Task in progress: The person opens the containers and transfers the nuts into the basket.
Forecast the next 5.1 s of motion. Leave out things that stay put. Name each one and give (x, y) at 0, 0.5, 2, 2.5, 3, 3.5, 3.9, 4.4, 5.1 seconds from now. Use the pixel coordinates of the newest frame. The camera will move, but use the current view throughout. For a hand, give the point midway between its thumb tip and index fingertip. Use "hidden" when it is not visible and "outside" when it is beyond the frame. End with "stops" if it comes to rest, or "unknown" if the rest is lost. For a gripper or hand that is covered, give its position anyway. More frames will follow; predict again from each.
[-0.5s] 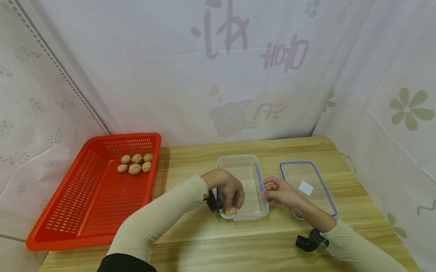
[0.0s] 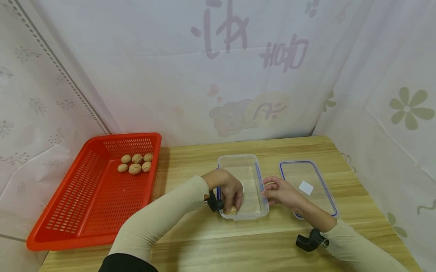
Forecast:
walnut: (232, 209) (235, 206) (242, 176) (236, 163) (218, 155) (194, 150) (172, 150) (149, 155) (137, 167)
left hand: (226, 213) (230, 207) (239, 177) (231, 165) (213, 157) (189, 153) (167, 152) (144, 156) (132, 167)

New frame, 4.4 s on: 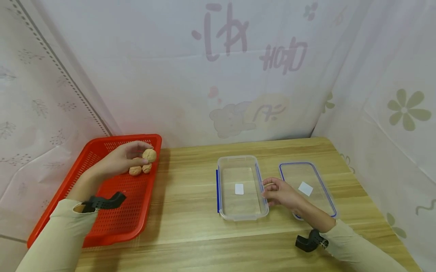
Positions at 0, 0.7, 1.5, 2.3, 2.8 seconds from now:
walnut: (149, 156) (137, 168) (142, 179) (146, 178) (147, 178)
left hand: (145, 157) (133, 168) (136, 181) stops

